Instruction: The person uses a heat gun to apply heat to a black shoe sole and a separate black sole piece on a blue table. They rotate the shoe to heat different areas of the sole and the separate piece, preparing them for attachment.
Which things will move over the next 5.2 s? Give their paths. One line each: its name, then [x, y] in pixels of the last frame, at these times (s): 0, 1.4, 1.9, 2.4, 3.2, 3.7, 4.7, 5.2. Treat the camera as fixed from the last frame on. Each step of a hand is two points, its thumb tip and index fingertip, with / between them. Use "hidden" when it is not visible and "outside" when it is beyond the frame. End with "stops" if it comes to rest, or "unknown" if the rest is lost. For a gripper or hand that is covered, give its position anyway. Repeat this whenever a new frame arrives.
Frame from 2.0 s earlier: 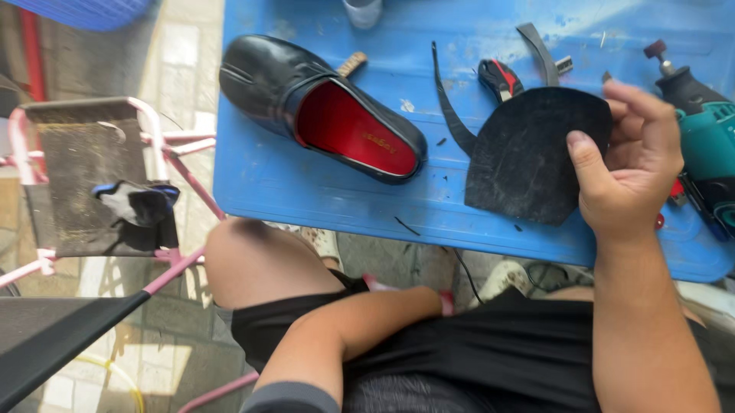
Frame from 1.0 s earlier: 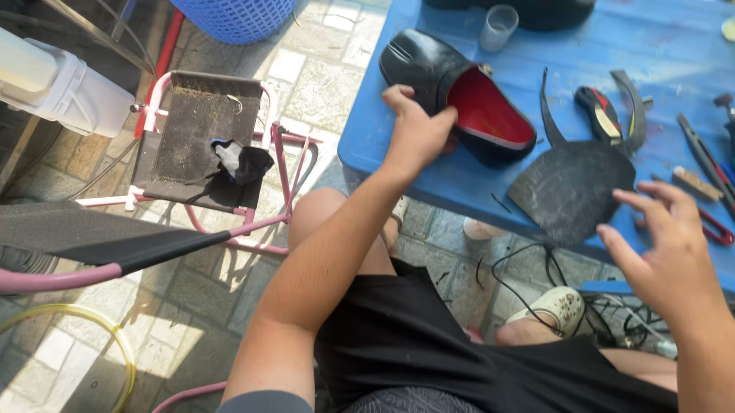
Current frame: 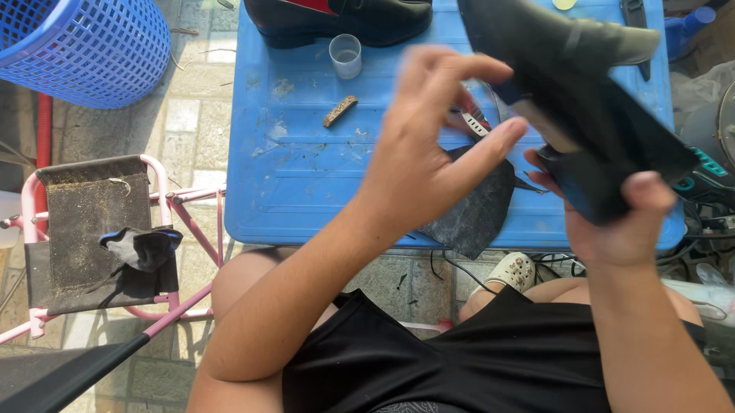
black rubber sole piece: [477, 206] [477, 206] [477, 206] [477, 206] [477, 206] [477, 206] [471, 199] [448, 207]
black leather loafer with red lining: [574, 103] [575, 105] [518, 30] [458, 47] stops
black leather loafer with brown sole: [339, 19] [339, 19] [315, 107] [292, 194] [322, 166] [325, 158] [320, 172] [320, 172]
curved black rubber offcut strips: [420, 139] [420, 139] [420, 139] [420, 139] [420, 139] [420, 139] [420, 139] [435, 150]
black power cord: [469, 273] [469, 273] [469, 273] [469, 273] [469, 277] [609, 301] hidden hidden
left hand: [517, 139]/[479, 56] [310, 21]/outside unknown
right hand: [631, 190]/[613, 122] [612, 203]/[602, 133] [513, 62]/[577, 5] [491, 72]/[518, 19] [467, 305]/[470, 278] [583, 313]/[616, 339] [529, 162]/[513, 150] [505, 166]/[473, 148]

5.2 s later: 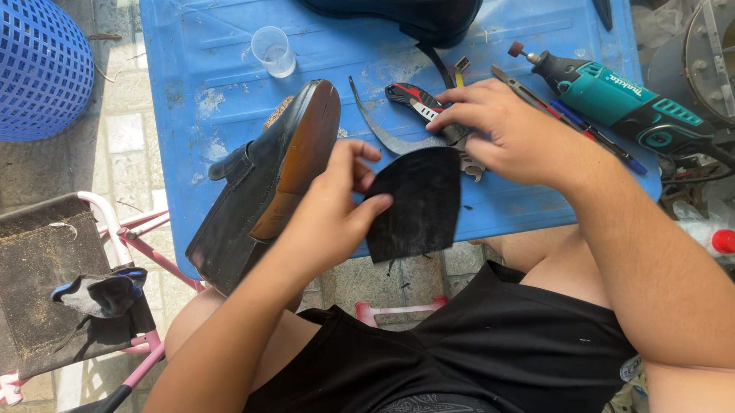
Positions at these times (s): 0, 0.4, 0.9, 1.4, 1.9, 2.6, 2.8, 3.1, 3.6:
black rubber sole piece: [416, 204] [350, 184] [408, 184] [417, 165] [408, 168] stops
blue heat gun: hidden hidden hidden hidden hidden [616, 297] [612, 298] [611, 308] [677, 331]
red and black utility knife: [418, 106] [416, 102] [633, 7] [560, 6] [550, 1] outside stops
curved black rubber offcut strips: [393, 140] [421, 143] [587, 10] [517, 27] [521, 43] stops
left hand: [389, 201]/[378, 158] [314, 189]/[311, 153] [382, 181]/[369, 131] [407, 222]/[392, 163] [391, 241]/[394, 196] [367, 292]/[370, 272] [393, 336]/[395, 315] [376, 333]/[388, 310] [387, 284]/[386, 266]
right hand: [472, 145]/[434, 130] [443, 147]/[428, 131] [581, 30]/[579, 25] [535, 21]/outside [662, 180]/[668, 126] [589, 305]/[636, 315] [583, 300]/[627, 311] [593, 308]/[621, 313] [649, 337]/[650, 328]

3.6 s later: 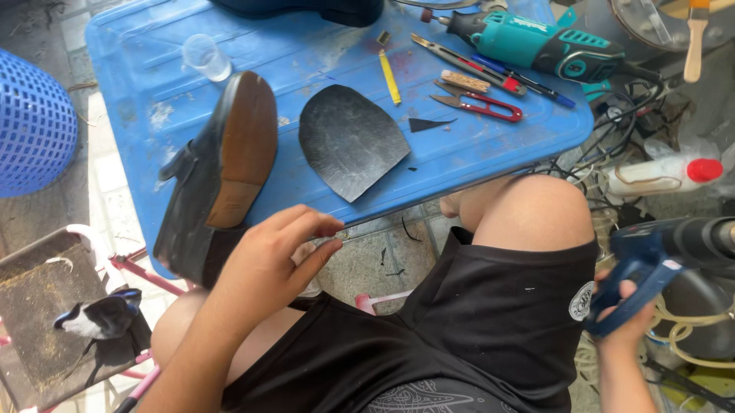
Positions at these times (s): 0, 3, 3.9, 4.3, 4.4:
black rubber sole piece: [350, 140] [350, 140] [343, 139] [330, 141] [330, 141]
blue heat gun: [655, 258] [492, 30] [464, 34] [444, 40] [441, 38]
left hand: [338, 246]/[336, 230] outside [343, 208]/[313, 149] [317, 201]/[306, 181] [291, 193]/[286, 180]
right hand: [628, 269]/[629, 261] [393, 136]/[400, 28] [364, 129]/[385, 41] [370, 136]/[370, 64] [387, 135]/[382, 68]

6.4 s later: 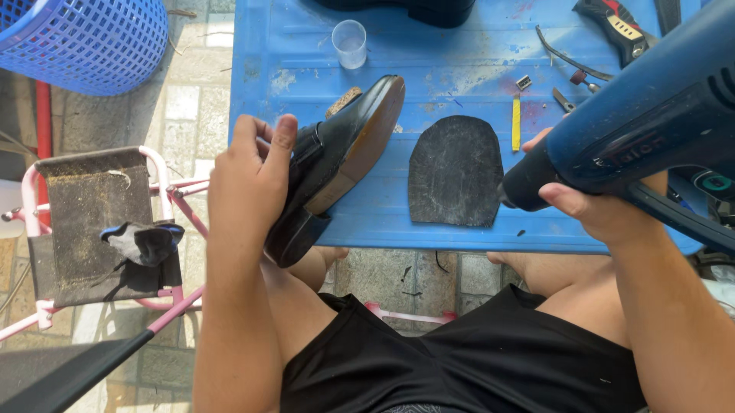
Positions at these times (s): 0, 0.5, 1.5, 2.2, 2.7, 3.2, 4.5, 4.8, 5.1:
blue heat gun: [643, 120] [632, 120] [579, 148] [630, 134] [609, 156] [626, 140] [643, 147] [602, 154] [621, 129]
left hand: [294, 118]/[271, 140] [321, 156]/[277, 139] [318, 154]/[298, 174] [317, 153]/[298, 170] [315, 153]/[299, 165] [314, 154]/[296, 167] [312, 152]/[299, 161] stops
right hand: [535, 185]/[558, 134] [491, 158]/[535, 96] [460, 219]/[474, 155] [513, 184]/[550, 126] [483, 222]/[516, 129] [525, 221]/[526, 168] [514, 170]/[563, 103] [484, 230]/[504, 145] [523, 219]/[521, 177]

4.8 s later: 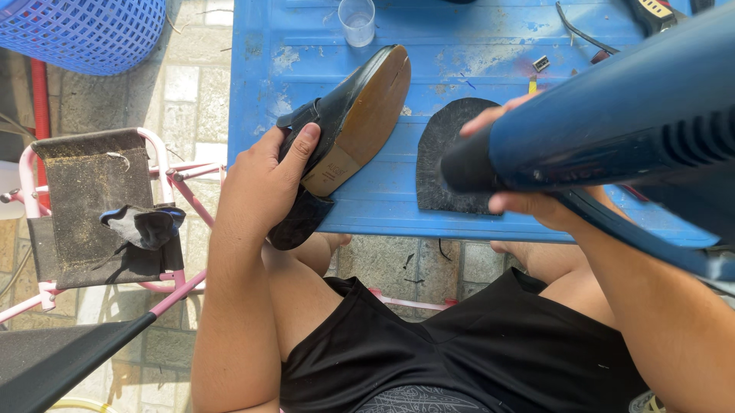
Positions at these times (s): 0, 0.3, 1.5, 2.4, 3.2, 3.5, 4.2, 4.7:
blue heat gun: [614, 126] [633, 102] [624, 92] [606, 95] [608, 91] [589, 97] [604, 88] [567, 108]
right hand: [488, 207]/[512, 118] [528, 198]/[527, 155] [529, 137]/[584, 64] [496, 147]/[531, 89] [531, 145]/[551, 103] [505, 158]/[524, 92] [524, 139]/[548, 103] [477, 199]/[474, 127]

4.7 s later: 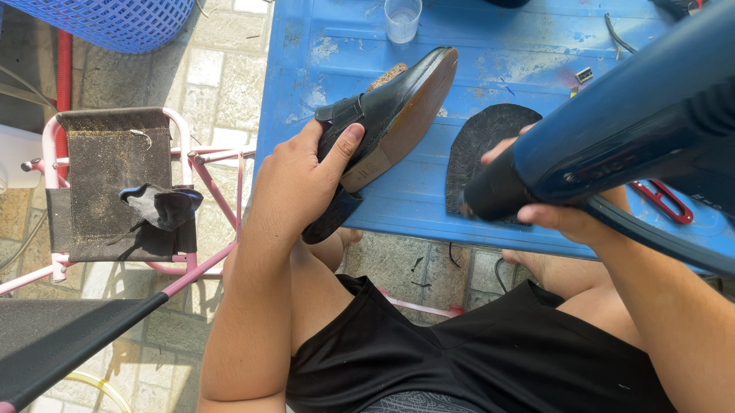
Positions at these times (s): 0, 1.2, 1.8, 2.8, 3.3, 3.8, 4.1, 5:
black leather loafer with brown sole: [385, 132] [398, 117] [404, 120] [361, 155] [392, 133] [387, 135] [385, 135] [380, 134]
blue heat gun: [626, 132] [653, 127] [665, 131] [675, 128] [690, 124] [648, 139] [659, 119] [695, 161]
left hand: [358, 127]/[333, 146] [394, 128]/[374, 97] [395, 85]/[383, 95] [450, 54]/[432, 53] [404, 6]/[390, 30] [414, 134]/[401, 79] [403, 127]/[396, 77] [394, 120]/[389, 73]
right hand: [515, 217]/[520, 142] [556, 200]/[576, 141] [536, 190]/[567, 138] [548, 177]/[585, 111] [563, 165]/[608, 104] [535, 221]/[546, 163] [538, 157]/[579, 107] [584, 215]/[619, 150]

